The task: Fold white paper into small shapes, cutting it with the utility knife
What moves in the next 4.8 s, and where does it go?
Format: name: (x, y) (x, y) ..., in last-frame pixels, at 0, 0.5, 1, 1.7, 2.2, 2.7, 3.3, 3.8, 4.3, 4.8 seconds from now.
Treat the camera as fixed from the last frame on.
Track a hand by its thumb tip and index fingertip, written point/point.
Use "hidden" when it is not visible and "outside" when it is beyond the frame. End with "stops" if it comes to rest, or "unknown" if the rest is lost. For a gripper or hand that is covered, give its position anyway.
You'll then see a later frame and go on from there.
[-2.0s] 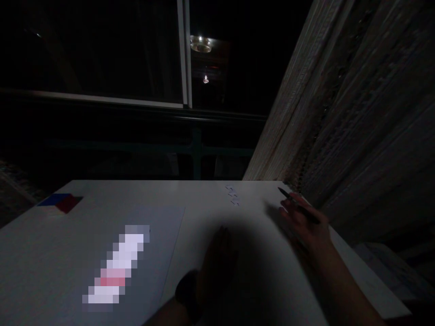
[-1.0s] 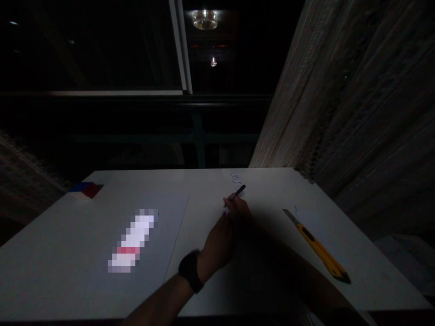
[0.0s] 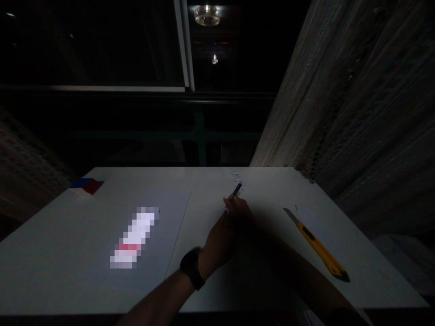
black pen: (233, 195) (233, 195) (234, 195) (239, 194) (239, 194) (238, 195) (238, 195) (243, 193) (241, 199) (246, 205)
left hand: (234, 231)/(243, 215) (234, 232)/(243, 214) (234, 230)/(243, 213) (235, 232)/(242, 219) (235, 232)/(243, 217) (236, 231)/(244, 215) (235, 232)/(243, 215) (235, 234)/(242, 220) (236, 234)/(242, 219) (224, 235)/(220, 240)
right hand: (224, 200)/(229, 205) (224, 201)/(228, 205) (224, 201)/(229, 205) (229, 199)/(232, 204) (228, 200)/(231, 205) (228, 201)/(231, 205) (228, 200)/(232, 205) (232, 196)/(232, 201) (236, 201)/(235, 199) (236, 212)/(239, 211)

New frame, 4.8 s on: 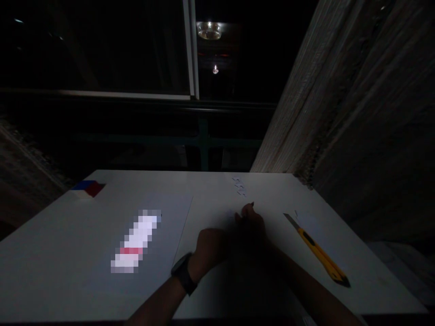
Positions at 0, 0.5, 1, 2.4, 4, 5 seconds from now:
black pen: (248, 210) (243, 213) (233, 209) (227, 188) (294, 223) (304, 232)
small folded paper piece: (232, 216) (230, 211) (225, 208) (223, 190) (223, 182) (223, 182)
right hand: (238, 217)/(241, 216) (236, 221)/(240, 221) (225, 210)/(233, 208) (229, 193)/(224, 191) (291, 217)/(294, 219) (182, 201)/(186, 200)

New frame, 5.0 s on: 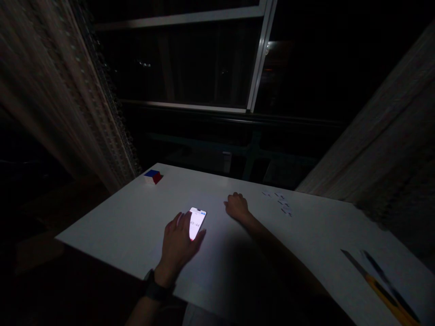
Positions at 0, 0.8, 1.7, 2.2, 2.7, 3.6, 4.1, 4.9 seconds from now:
white paper sheet: (195, 232) (196, 230) (197, 233) (197, 231) (196, 233) (200, 234) (201, 234) (207, 230)
left hand: (202, 230)/(192, 214) (228, 252)/(217, 243) (213, 233)/(208, 241) (212, 229)/(206, 236) (214, 227)/(205, 235) (193, 236)/(182, 222) (193, 236)/(184, 226) (194, 236)/(184, 227)
right hand: (226, 203)/(228, 203) (229, 195)/(227, 194) (231, 202)/(232, 202) (223, 203)/(225, 205) (213, 210)/(217, 226) (218, 218)/(224, 229) (224, 220)/(228, 230) (227, 216)/(233, 225)

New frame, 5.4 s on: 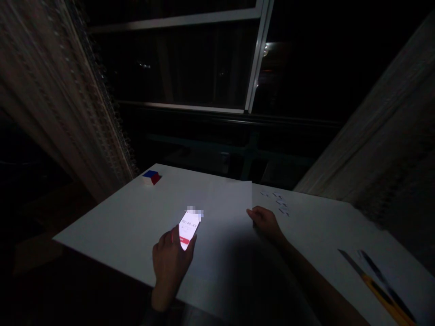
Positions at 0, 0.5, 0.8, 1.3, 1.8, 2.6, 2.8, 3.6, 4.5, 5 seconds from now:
white paper sheet: (222, 226) (262, 255) (282, 255) (276, 255) (280, 268) (256, 234) (262, 244) (266, 270) (266, 271) (271, 275)
left hand: (192, 237)/(182, 227) (230, 227)/(230, 226) (255, 226)/(247, 205) (259, 234)/(257, 227) (253, 232)/(252, 228) (242, 216)/(236, 209) (251, 227)/(244, 215) (254, 229)/(249, 218) (255, 230)/(252, 219) (256, 237)/(254, 223)
right hand: (248, 209)/(254, 219) (297, 220)/(297, 228) (314, 238)/(302, 226) (308, 255)/(298, 232) (304, 256)/(292, 244) (287, 279)/(282, 232) (282, 223)/(287, 204) (276, 232)/(279, 230) (272, 232)/(272, 228) (275, 233)/(276, 229)

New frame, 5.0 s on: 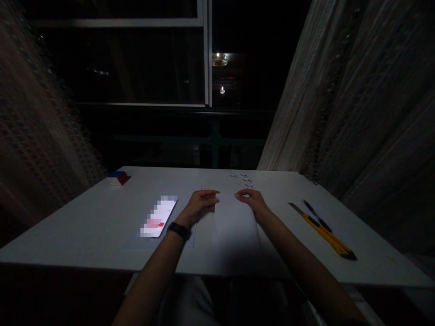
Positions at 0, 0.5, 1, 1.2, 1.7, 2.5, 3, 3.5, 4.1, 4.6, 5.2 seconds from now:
white paper sheet: (235, 229) (237, 230) (234, 226) (233, 220) (228, 219) (227, 223) (231, 228) (239, 227) stops
left hand: (219, 200)/(219, 193) (218, 200)/(218, 192) (215, 194)/(216, 186) (213, 190)/(215, 188) (220, 198)/(221, 202) (221, 198)/(217, 204) (219, 196)/(217, 193) (218, 196)/(219, 192) (220, 201)/(220, 194) (220, 201)/(219, 193) (218, 198)/(218, 190)
right hand: (235, 196)/(238, 196) (235, 196)/(237, 196) (239, 191)/(241, 191) (240, 189)/(242, 190) (242, 187)/(243, 190) (237, 190)/(239, 193) (235, 193)/(237, 191) (236, 195)/(237, 186) (236, 195)/(236, 191) stops

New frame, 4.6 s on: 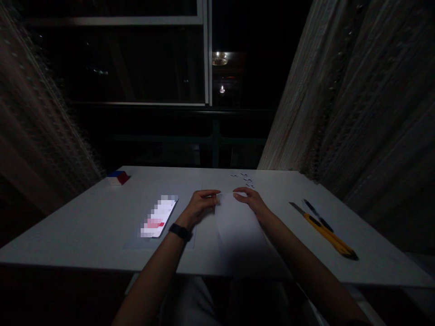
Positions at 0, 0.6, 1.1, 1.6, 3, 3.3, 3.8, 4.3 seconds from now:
white paper sheet: (241, 229) (239, 228) (238, 228) (236, 228) (231, 215) (236, 212) (238, 202) (234, 213)
left hand: (220, 201)/(220, 193) (218, 198)/(219, 190) (219, 200)/(219, 191) (217, 194)/(217, 190) (221, 202)/(223, 191) (222, 199)/(221, 191) (220, 194)/(219, 189) (231, 183)/(228, 176)
right hand: (235, 195)/(235, 192) (237, 194)/(235, 189) (236, 194)/(236, 191) (236, 194)/(237, 191) (234, 186)/(235, 191) (242, 182)/(242, 186) (249, 174)/(250, 179) (239, 175)/(239, 179)

